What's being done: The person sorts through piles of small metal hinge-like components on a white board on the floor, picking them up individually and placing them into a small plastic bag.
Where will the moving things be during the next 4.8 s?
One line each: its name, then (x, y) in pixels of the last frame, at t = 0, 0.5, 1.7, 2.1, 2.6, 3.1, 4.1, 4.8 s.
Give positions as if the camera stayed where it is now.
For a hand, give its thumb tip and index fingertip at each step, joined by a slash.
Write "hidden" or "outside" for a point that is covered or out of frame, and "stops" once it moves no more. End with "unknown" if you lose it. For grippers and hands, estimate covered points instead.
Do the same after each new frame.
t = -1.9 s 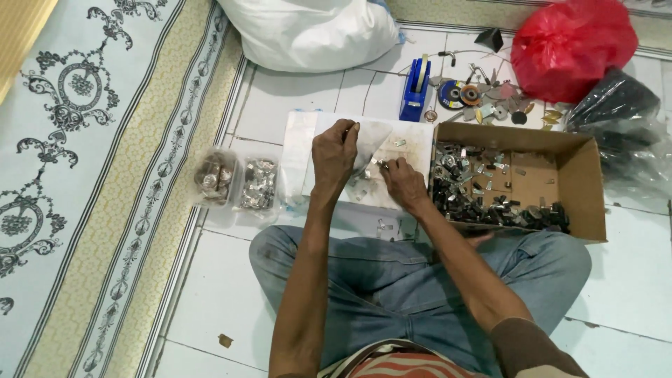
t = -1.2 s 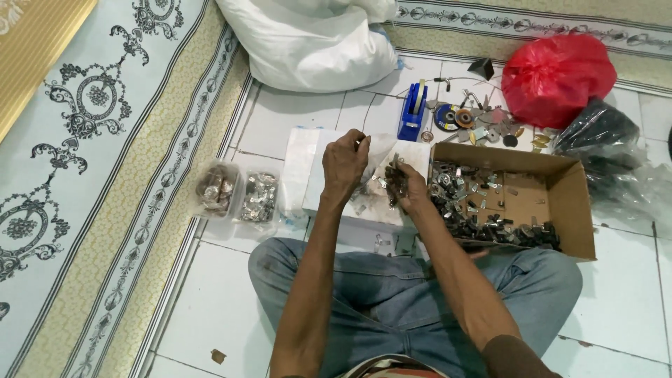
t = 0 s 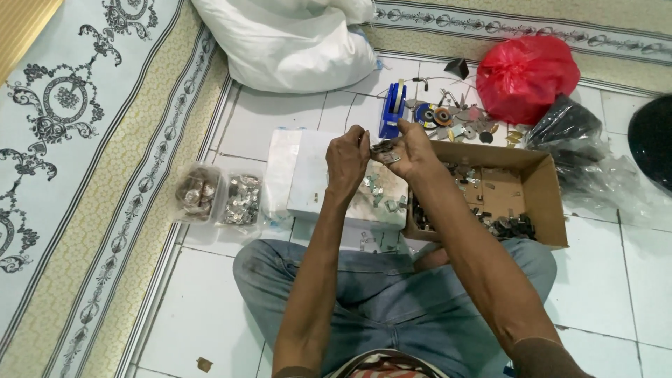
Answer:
small clear plastic bag: (374, 168) (371, 164) (354, 147) (353, 148) (356, 157) (363, 157) (346, 145) (350, 156)
handful of small metal hinges: hidden hidden (365, 175) (364, 176) (373, 181) (400, 142) hidden hidden
left hand: (366, 134)/(365, 142) (362, 130)/(362, 138) (343, 119)/(344, 128) (342, 119)/(344, 127) (346, 129)/(344, 133) (353, 124)/(352, 130) (336, 115)/(337, 123) (345, 125)/(345, 133)
right hand: (404, 115)/(385, 133) (410, 101)/(389, 127) (358, 171)/(372, 151) (363, 185)/(360, 171) (378, 188)/(380, 175) (400, 137)/(402, 128) (354, 195)/(369, 169) (374, 188)/(370, 179)

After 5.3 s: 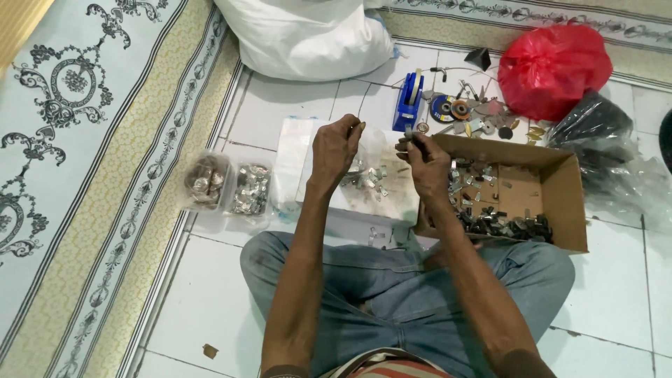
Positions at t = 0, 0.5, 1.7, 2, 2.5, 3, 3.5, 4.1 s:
handful of small metal hinges: (410, 138) (377, 133) hidden hidden hidden hidden hidden hidden
few small metal hinges: hidden hidden (382, 181) (391, 181) (406, 143) (378, 141) hidden hidden
left hand: (362, 124)/(360, 132) (359, 120)/(358, 128) (354, 121)/(353, 128) (359, 129)/(358, 135) (370, 124)/(369, 132) (367, 123)/(366, 129) (346, 123)/(347, 130) (357, 128)/(357, 133)
right hand: (412, 145)/(411, 134) (375, 139)/(370, 131) (390, 195)/(386, 187) (396, 192)/(396, 181) (407, 129)/(414, 123) (386, 135)/(383, 127) (374, 182)/(385, 162) (381, 192)/(384, 184)

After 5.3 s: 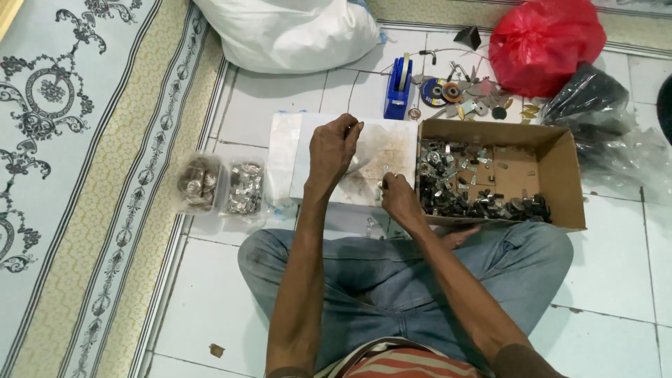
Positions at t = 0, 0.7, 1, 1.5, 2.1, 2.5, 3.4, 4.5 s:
small clear plastic bag: (362, 150) (367, 160) (361, 154) (358, 153) (360, 154) (365, 154) (356, 172) (350, 174)
few small metal hinges: (384, 184) (377, 137) hidden hidden hidden hidden hidden hidden
few small metal hinges: hidden (384, 192) (384, 192) (389, 194) (395, 196) (383, 131) hidden hidden
left hand: (359, 125)/(358, 132) (365, 128)/(363, 135) (353, 122)/(353, 129) (353, 120)/(354, 129) (357, 124)/(357, 131) (360, 124)/(360, 131) (354, 127)/(352, 132) (348, 143)/(350, 145)
right hand: (385, 189)/(388, 186) (376, 139)/(375, 133) (401, 134)/(394, 127) (376, 208)/(372, 185) (395, 190)/(387, 183) (385, 121)/(385, 111) (369, 146)/(364, 147) (359, 154)/(350, 146)

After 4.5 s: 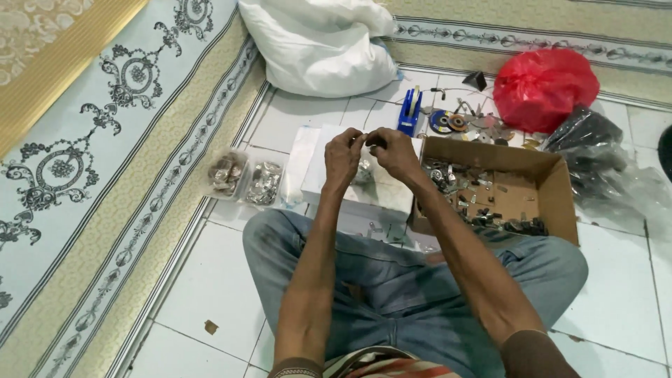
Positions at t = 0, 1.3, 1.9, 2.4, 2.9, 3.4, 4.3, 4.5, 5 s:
small clear plastic bag: (363, 166) (371, 155) (371, 174) (370, 179) (371, 181) (371, 180) (377, 183) stops
left hand: (365, 137)/(365, 140) (367, 139)/(368, 142) (361, 199)/(362, 200) (362, 211)/(366, 215) (369, 216)/(371, 212) (363, 213)/(367, 219) (362, 211)/(363, 224) (360, 212)/(361, 229) (358, 216)/(350, 207)
right hand: (372, 150)/(366, 142) (385, 117)/(382, 125) (382, 216)/(381, 217) (377, 165)/(385, 149) (373, 164)/(380, 150) (372, 178)/(383, 155) (390, 216)/(391, 207) (397, 222)/(393, 194) (386, 227)/(374, 215)

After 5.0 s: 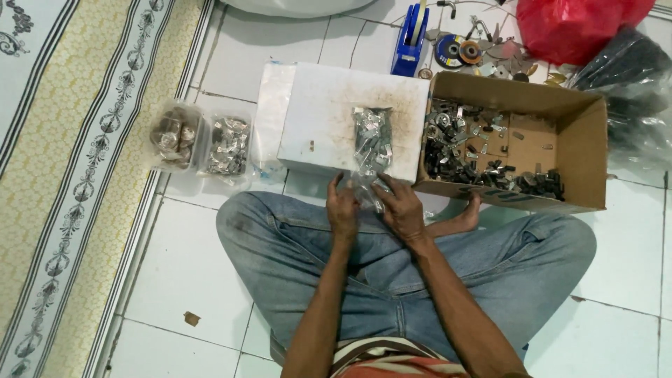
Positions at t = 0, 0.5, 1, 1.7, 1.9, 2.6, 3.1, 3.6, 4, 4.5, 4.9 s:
small clear plastic bag: (372, 147) (379, 132) stops
left hand: (352, 186)/(342, 173) (378, 161)/(388, 140) (355, 178)/(368, 152) (374, 186)/(353, 153) (359, 181)/(357, 160) (367, 186)/(368, 187) (367, 184)/(373, 178) (369, 172)/(364, 173) (365, 172)/(360, 178) (367, 174)/(357, 162) (372, 175)/(373, 170)
right hand: (384, 198)/(371, 185) (387, 186)/(377, 178) (390, 186)/(383, 180) (393, 184)/(389, 176) (392, 185)/(389, 179) (395, 184)/(394, 183) (393, 183)/(393, 177) (400, 176)/(410, 167) (401, 178)/(390, 167) (392, 181)/(380, 170) (392, 178)/(384, 169)

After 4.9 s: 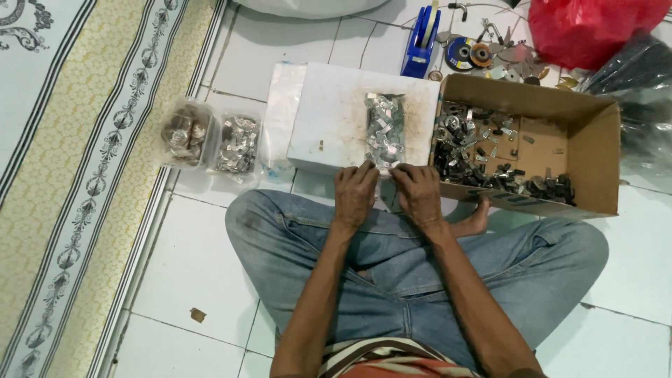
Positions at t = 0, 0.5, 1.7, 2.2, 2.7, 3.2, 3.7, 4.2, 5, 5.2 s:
small clear plastic bag: (385, 131) (381, 132) (370, 111) (366, 101) stops
left hand: (378, 176)/(379, 171) (378, 162)/(370, 162) (403, 183)/(381, 149) (391, 179)/(372, 126) (378, 170)/(370, 126) (378, 165)/(367, 126) (376, 165)/(366, 128) (377, 162)/(369, 127) (364, 150)/(361, 131) (362, 150)/(360, 143)
right hand: (397, 180)/(390, 170) (396, 168)/(402, 160) (361, 126)/(368, 96) (386, 120)/(399, 90) (373, 146)/(383, 122) (372, 146)/(378, 129) (377, 143)/(380, 128) (378, 145)/(382, 129) (378, 145)/(390, 126) (384, 147)/(385, 142)

